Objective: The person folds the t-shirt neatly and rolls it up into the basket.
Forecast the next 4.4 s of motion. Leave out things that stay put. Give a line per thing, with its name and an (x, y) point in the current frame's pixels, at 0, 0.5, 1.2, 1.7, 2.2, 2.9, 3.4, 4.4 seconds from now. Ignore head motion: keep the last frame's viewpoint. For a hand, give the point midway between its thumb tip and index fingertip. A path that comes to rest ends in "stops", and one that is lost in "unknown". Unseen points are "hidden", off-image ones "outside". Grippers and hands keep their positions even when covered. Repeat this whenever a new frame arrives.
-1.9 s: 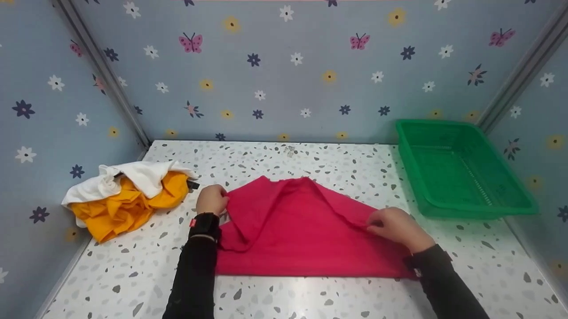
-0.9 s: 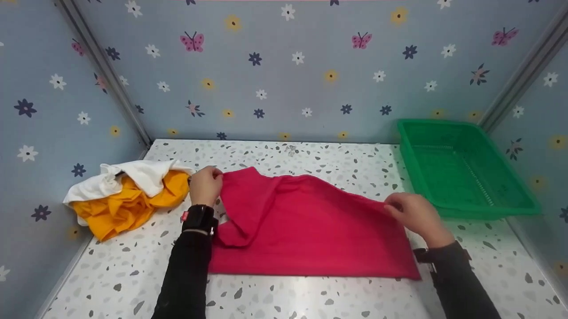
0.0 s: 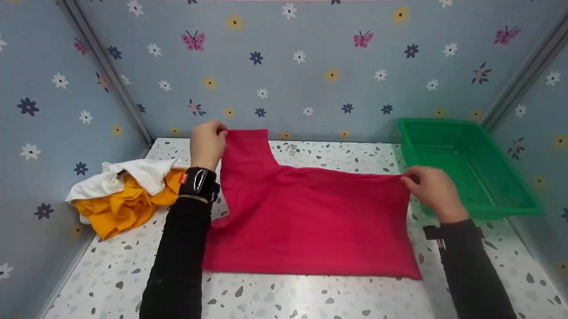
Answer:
red t-shirt: (309, 219) (311, 218) (310, 219) (309, 222) (307, 224) (305, 230) (305, 235) (305, 236)
left hand: (221, 126) (233, 117) (234, 124) (229, 134) (227, 149) (215, 180) (213, 209) (206, 237)
right hand: (396, 175) (397, 171) (397, 169) (398, 178) (396, 187) (395, 204) (394, 215) (395, 220)

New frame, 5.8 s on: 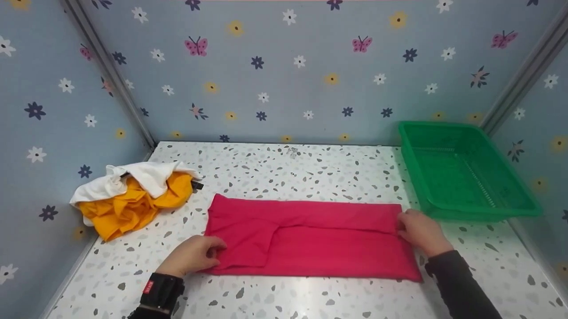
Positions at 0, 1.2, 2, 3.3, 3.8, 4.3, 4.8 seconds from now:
red t-shirt: (306, 238) (306, 239) (306, 239) (308, 216) stops
left hand: (218, 252) (237, 256) (232, 251) (236, 205) (243, 213) (262, 223) (260, 215)
right hand: (393, 226) (372, 228) (374, 230) (368, 219) (367, 221) (365, 219) (364, 218)

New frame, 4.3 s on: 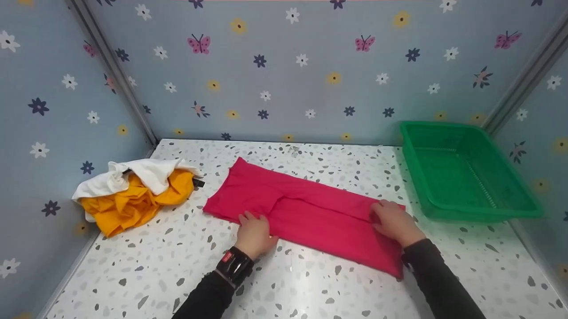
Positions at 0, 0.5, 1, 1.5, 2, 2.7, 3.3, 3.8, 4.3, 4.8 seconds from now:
red t-shirt: (309, 215) (309, 213) (310, 208) (310, 208) (311, 208) (311, 208) (312, 208) (313, 205) stops
left hand: (262, 221) (260, 213) (262, 204) (262, 203) (265, 201) (289, 215) (298, 216) (298, 216) (300, 205) (298, 198)
right hand: (366, 218) (364, 217) (364, 223) (363, 230) (363, 229) (347, 203) (337, 195) (337, 197) (334, 206) (330, 210)

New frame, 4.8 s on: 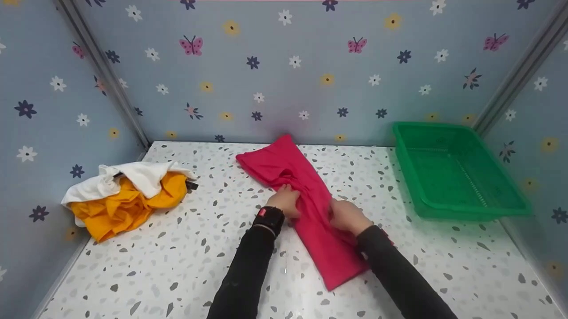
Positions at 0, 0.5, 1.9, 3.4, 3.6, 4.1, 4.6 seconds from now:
left hand: (293, 200) (294, 206) (302, 211) (291, 196) (291, 198) (284, 213) (281, 235)
right hand: (325, 211) (326, 206) (319, 201) (311, 199) (311, 199) (316, 201) (318, 222)

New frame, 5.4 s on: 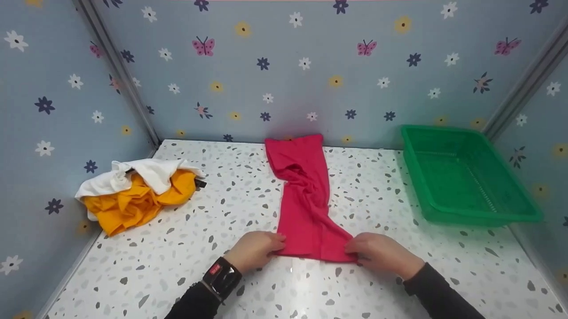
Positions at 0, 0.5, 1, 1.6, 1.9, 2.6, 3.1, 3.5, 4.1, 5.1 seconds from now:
left hand: (275, 245) (277, 244) (276, 241) (262, 241) (258, 242) (256, 234) (261, 220) (261, 210) (258, 206) (257, 213)
right hand: (343, 251) (342, 252) (340, 250) (337, 247) (336, 242) (333, 237) (328, 225) (325, 214) (325, 205) (330, 212)

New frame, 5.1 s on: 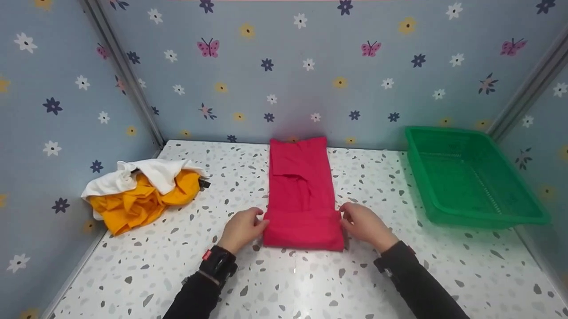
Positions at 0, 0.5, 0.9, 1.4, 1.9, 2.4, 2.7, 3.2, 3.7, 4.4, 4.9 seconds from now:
left hand: (260, 214) (273, 228) (269, 236) (267, 239) (268, 240) (267, 248) (269, 247) (271, 235) (271, 227) stops
right hand: (333, 213) (324, 232) (320, 239) (321, 240) (322, 238) (327, 246) (329, 248) (330, 239) (326, 227) (321, 223) (304, 237)

